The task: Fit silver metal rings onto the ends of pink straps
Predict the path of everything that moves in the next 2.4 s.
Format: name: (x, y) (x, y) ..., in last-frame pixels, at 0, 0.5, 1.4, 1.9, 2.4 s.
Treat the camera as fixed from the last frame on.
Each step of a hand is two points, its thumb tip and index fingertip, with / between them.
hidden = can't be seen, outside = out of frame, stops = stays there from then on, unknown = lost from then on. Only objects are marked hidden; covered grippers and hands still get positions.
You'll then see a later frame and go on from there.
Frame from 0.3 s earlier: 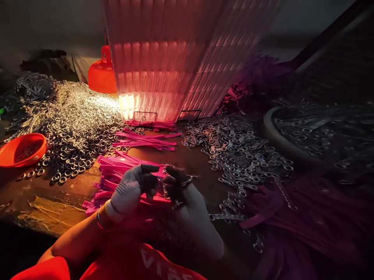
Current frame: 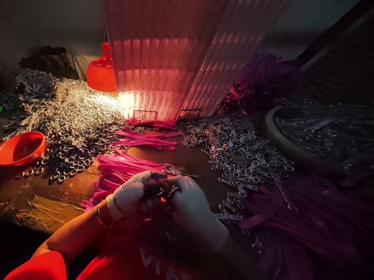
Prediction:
small metal clasp with rings: (170, 191) (170, 187) (189, 180) (169, 179) (167, 181)
left hand: (167, 184)/(171, 184) (167, 178)/(168, 170) (159, 146)/(163, 146) (160, 174)/(157, 183) (152, 191)/(158, 188)
right hand: (171, 196)/(162, 189) (169, 193)/(169, 196) (183, 180)/(173, 178) (171, 186)/(166, 185) (173, 194)/(164, 183)

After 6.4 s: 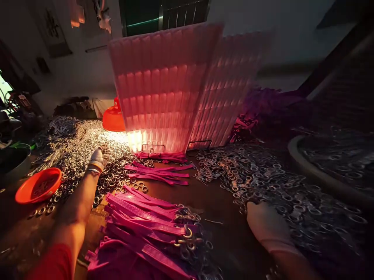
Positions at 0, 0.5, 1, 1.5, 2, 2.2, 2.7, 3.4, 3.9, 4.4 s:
handful of silver metal rings: hidden (121, 178) (151, 216) (149, 221) (150, 210) (134, 195) (144, 234) (149, 215) (146, 206) (151, 171)
small metal clasp with rings: hidden hidden (169, 199) (170, 201) (168, 201) (174, 196) (162, 209) (171, 201) (165, 197) (186, 181)
left hand: (104, 139)/(109, 142) (125, 166)/(126, 169) (157, 193)/(159, 200) (153, 197)/(159, 200) (158, 205)/(164, 200) (140, 193)/(144, 184) (152, 204)/(157, 209) (155, 202)/(154, 214) (156, 189)/(154, 195) (157, 158)/(162, 164)

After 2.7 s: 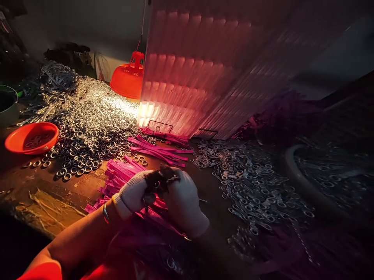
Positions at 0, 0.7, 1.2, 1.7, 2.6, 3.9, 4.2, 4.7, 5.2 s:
handful of silver metal rings: (148, 198) (155, 184) (152, 176) (156, 146) (161, 169) (160, 175) (167, 169) (163, 175) (162, 173)
small metal clasp with rings: (168, 180) (178, 175) (172, 171) (186, 161) (179, 167) hidden hidden (202, 153) hidden
left hand: (160, 175)/(163, 180) (163, 174)/(159, 183) (166, 162)/(162, 168) (165, 134)/(169, 141) (176, 160)/(171, 164) (176, 165)/(175, 169) (174, 158)/(183, 168) (179, 165)/(173, 172) (173, 163)/(173, 165)
right hand: (165, 179)/(160, 170) (175, 176)/(167, 166) (170, 170)/(170, 176) (183, 163)/(178, 162) (183, 171)/(178, 169) (201, 163)/(198, 162) (205, 160)/(202, 158) (199, 157)/(197, 153) (207, 157)/(201, 156)

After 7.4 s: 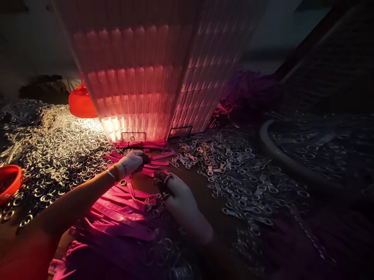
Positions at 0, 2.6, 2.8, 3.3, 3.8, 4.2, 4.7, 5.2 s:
handful of silver metal rings: hidden (91, 195) (124, 189) (132, 184) (133, 207) (133, 196) (121, 194) (126, 197)
small metal clasp with rings: (164, 185) (141, 195) (147, 201) (147, 197) (151, 191) (154, 186) (146, 180) (146, 184)
right hand: (161, 187)/(153, 180) (131, 198)/(129, 190) (133, 204)/(129, 188) (134, 197)/(131, 187) unknown

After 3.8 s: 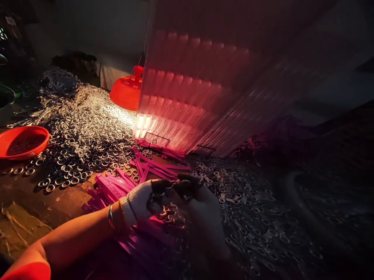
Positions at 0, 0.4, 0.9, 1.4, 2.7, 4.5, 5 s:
handful of silver metal rings: (157, 202) (159, 193) (147, 186) (151, 191) hidden hidden (161, 195)
small metal clasp with rings: (181, 194) (183, 191) (176, 183) (172, 186) (203, 208) (175, 212) (190, 209)
left hand: (170, 184)/(171, 187) (166, 188)/(169, 189) (157, 176)/(162, 176) (165, 181)/(160, 187) (123, 197)/(139, 210) (153, 189)/(159, 188) (168, 182)/(174, 194)

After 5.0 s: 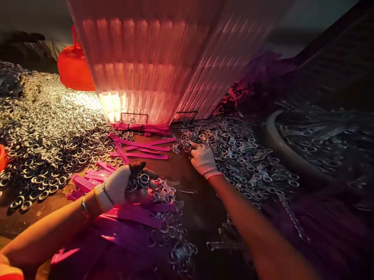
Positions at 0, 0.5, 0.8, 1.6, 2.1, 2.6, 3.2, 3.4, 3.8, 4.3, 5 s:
handful of silver metal rings: (140, 182) (134, 184) (140, 191) (144, 171) (135, 178) (126, 184) (134, 181) (133, 182) (133, 183) (137, 183) (131, 178)
small metal clasp with rings: (172, 186) (185, 178) (191, 174) (163, 171) (182, 176) (153, 180) (149, 177) (148, 179) (146, 179) (148, 178) hidden
left hand: (145, 166)/(153, 176) (145, 169)/(145, 178) (153, 173)/(150, 184) (159, 156)/(156, 158) (150, 177)/(152, 179) (143, 168)/(138, 179) (142, 177)/(141, 184) (142, 178)/(141, 185) (141, 177)/(138, 182) (143, 177)/(140, 184) (135, 162)/(142, 175)
right hand: (194, 156)/(190, 154) (205, 171)/(203, 172) (184, 172)/(177, 169) (159, 171)/(156, 172) (176, 172)/(174, 182) (158, 185)/(150, 182) (155, 181)/(150, 179) (153, 181)/(149, 180) (151, 183)/(147, 179) (150, 182)/(148, 177) (197, 160)/(197, 159)

